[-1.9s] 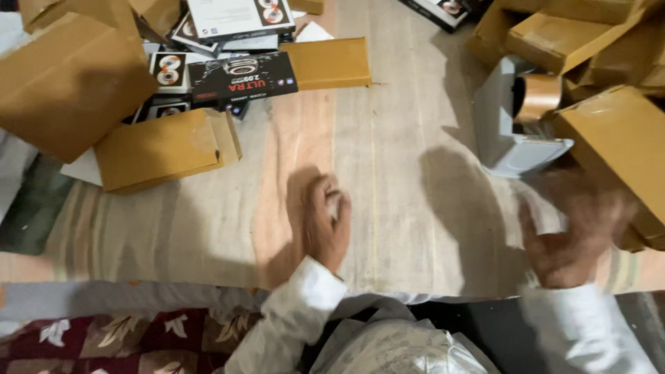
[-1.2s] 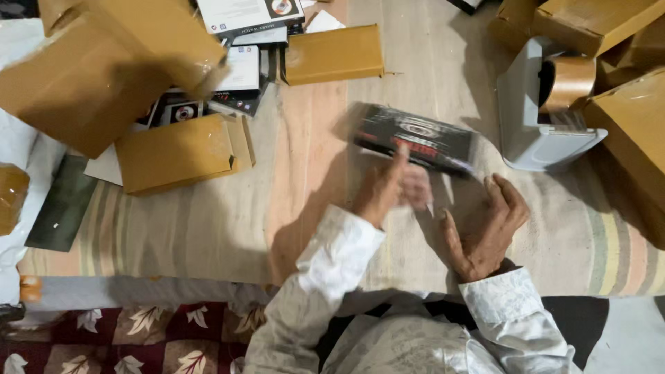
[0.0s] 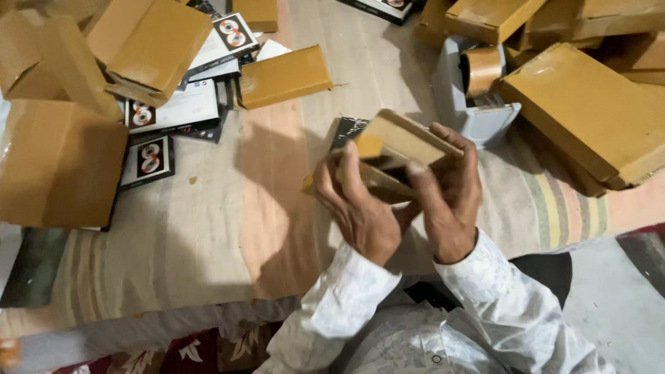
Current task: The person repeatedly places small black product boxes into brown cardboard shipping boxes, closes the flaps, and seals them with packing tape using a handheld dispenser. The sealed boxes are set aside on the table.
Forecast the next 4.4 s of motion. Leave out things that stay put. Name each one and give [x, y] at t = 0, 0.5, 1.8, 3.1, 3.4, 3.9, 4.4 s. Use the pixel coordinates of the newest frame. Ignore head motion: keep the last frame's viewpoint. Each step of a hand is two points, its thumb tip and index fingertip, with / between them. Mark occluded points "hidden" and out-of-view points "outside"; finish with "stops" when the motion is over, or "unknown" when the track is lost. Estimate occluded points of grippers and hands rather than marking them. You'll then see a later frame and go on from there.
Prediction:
black ULTRA smartwatch box: [351, 132] [351, 132] [565, 88] [373, 142] [386, 135] [396, 140] hidden
flat brown cardboard shipping box: [393, 161] [409, 187] [354, 195] [375, 161] [393, 155] [407, 157] [405, 154]
left hand: [394, 168]/[345, 142] [348, 178]/[336, 142] [308, 180]/[317, 168] [338, 128]/[336, 125] [370, 134]/[360, 131] [359, 131]/[355, 97] [358, 136]/[368, 132]
right hand: [414, 170]/[436, 130] [420, 172]/[415, 127] [573, 138]/[579, 123] [417, 167]/[459, 116] [422, 154]/[416, 140] [447, 122]/[427, 105] [422, 141]/[412, 132]

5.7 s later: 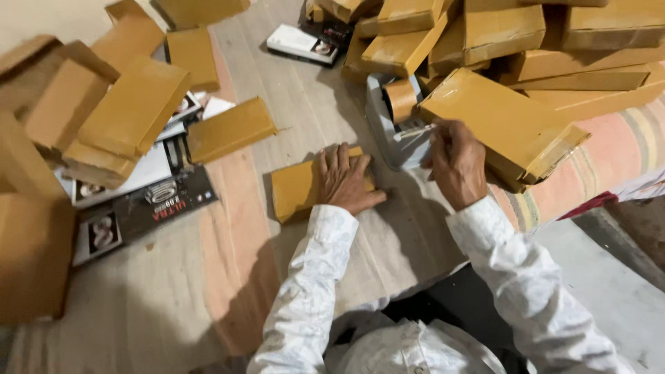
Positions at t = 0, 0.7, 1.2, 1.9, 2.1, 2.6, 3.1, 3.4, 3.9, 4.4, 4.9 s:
flat brown cardboard shipping box: [317, 185] [318, 183] [316, 184] [316, 185] [313, 183] [310, 191] [293, 201] [295, 201] [297, 204] [344, 172] [331, 180]
strip of clear packing tape: hidden hidden [410, 133] [413, 143] [409, 164] [404, 193] [333, 210] [336, 205] [331, 209] [353, 155] [323, 150]
left hand: [384, 196]/[366, 153] [401, 155]/[357, 144] [397, 160]/[360, 149] [395, 163]/[358, 148] [398, 156]/[360, 147] [372, 188]/[352, 146] [336, 229]/[286, 192] [335, 230]/[287, 192] [317, 254]/[315, 174] [372, 195]/[292, 157] [327, 167]/[297, 143]
right hand: [438, 133]/[438, 125] [403, 114]/[423, 95] [419, 137]/[425, 137] [418, 151]/[416, 157] [410, 161]/[410, 161] [416, 194]/[414, 192] [338, 214]/[343, 166] [338, 214]/[347, 172] [384, 216]/[393, 189] [366, 182]/[383, 136] [350, 163]/[353, 139]

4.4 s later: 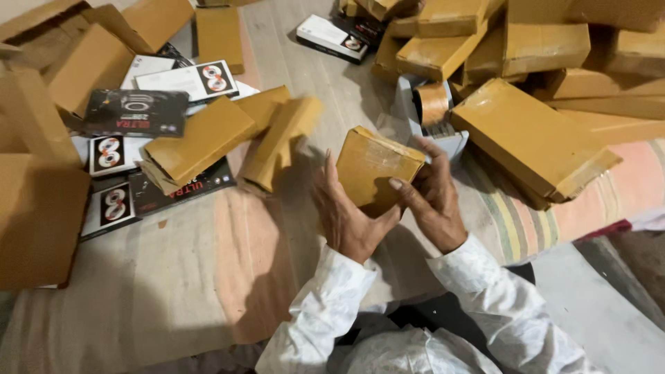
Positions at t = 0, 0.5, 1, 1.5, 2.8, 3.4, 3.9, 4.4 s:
flat brown cardboard shipping box: [376, 171] [363, 178] [359, 194] [376, 208] [348, 209] [368, 201] [369, 201] [367, 191]
strip of clear packing tape: [387, 156] [358, 148] [358, 186] hidden hidden hidden hidden hidden
left hand: [402, 197]/[328, 152] [364, 165]/[335, 138] [327, 175]/[315, 172] [389, 213]/[359, 205] [296, 204]/[304, 200] [339, 186]/[317, 163] [363, 223]/[354, 196] [347, 213]/[344, 191]
right hand: [396, 184]/[417, 140] [381, 163]/[387, 140] [385, 172]/[394, 164] [408, 201]/[386, 180] [379, 177]/[384, 176] [395, 190]/[413, 160] [376, 227]/[384, 185] [389, 196]/[383, 177]

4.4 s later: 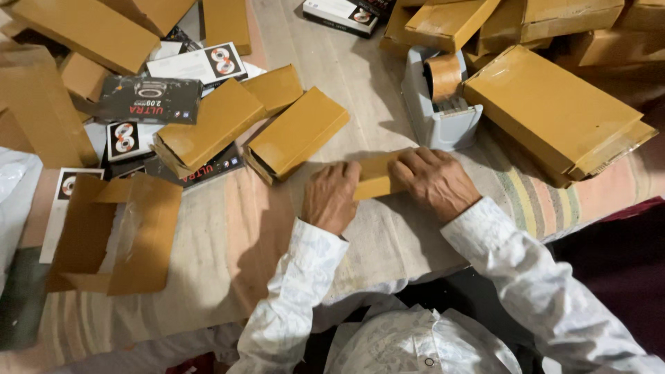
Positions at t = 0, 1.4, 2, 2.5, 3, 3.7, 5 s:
flat brown cardboard shipping box: [378, 176] [346, 188] [334, 183] outside hidden hidden hidden
flat brown cardboard shipping box: [297, 133] [297, 133] [297, 133] [297, 133] [297, 133] [295, 142] [400, 177]
left hand: [357, 197]/[354, 175] [333, 192]/[314, 175] [299, 197]/[292, 179] [310, 193]/[303, 183] [317, 193]/[312, 185] [315, 191]/[310, 184] [234, 180]/[218, 128]
right hand: [401, 181]/[394, 161] [354, 197]/[366, 159] [362, 216]/[339, 152] [503, 65]/[526, 19] unknown

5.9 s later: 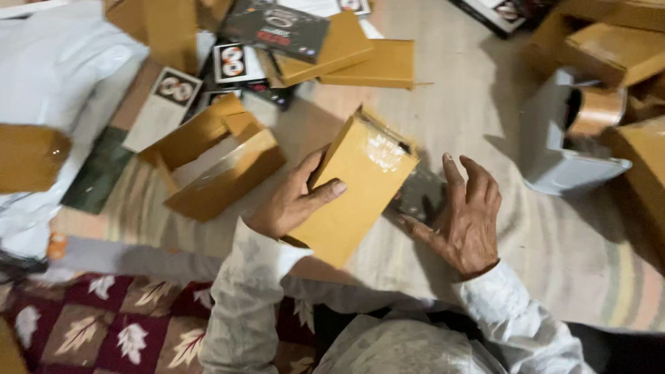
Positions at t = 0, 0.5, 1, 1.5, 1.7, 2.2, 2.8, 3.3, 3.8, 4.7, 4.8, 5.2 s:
flat brown cardboard shipping box: [351, 189] [338, 198] [350, 202] [377, 243] [388, 230] [397, 234] [345, 208] [328, 159] [315, 165] [321, 163] [316, 157] [333, 160]
black ULTRA smartwatch box: [418, 197] [463, 126] [463, 126] [463, 126] [463, 126] [463, 126] [416, 163] [434, 130] [444, 185] [282, 140] [277, 131] [307, 138]
left hand: [343, 183]/[342, 148] [309, 202]/[312, 172] [331, 208]/[317, 177] [309, 239]/[312, 223] [331, 237]/[338, 222] [351, 246]/[365, 225] [299, 226]/[340, 214] [266, 170]/[316, 164] [281, 188]/[332, 172] [300, 185]/[297, 149] [305, 180]/[293, 150] [303, 170]/[312, 151]
right hand: [405, 216]/[449, 158] [420, 183]/[433, 139] [386, 202]/[399, 176] [418, 207]/[410, 209] [427, 209]/[427, 213] [455, 172]/[451, 187] [421, 173]/[447, 138] [440, 133]/[464, 102] [471, 159]/[489, 123] [346, 191]/[337, 171] [338, 187]/[328, 171] [373, 166]/[392, 120]

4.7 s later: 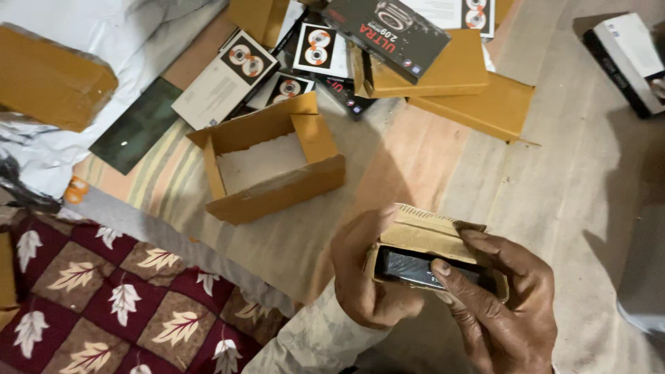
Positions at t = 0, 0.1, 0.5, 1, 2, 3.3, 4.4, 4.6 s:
flat brown cardboard shipping box: [436, 265] [437, 263] [446, 258] [447, 268] [467, 279] [461, 221] [497, 244] [504, 245]
black ULTRA smartwatch box: [431, 272] [439, 273] [461, 265] [460, 276] hidden hidden hidden hidden
left hand: [406, 294]/[398, 217] [412, 286]/[397, 223] [399, 250]/[415, 224] [396, 242]/[408, 206] [425, 284]/[438, 265] [526, 281]/[555, 235] [544, 309]/[587, 263] [549, 310]/[589, 265]
right hand: [438, 284]/[439, 262] [436, 284]/[434, 265] [493, 276]/[529, 214] [481, 287]/[482, 227] [519, 316]/[493, 289] [535, 258]/[564, 240] outside outside

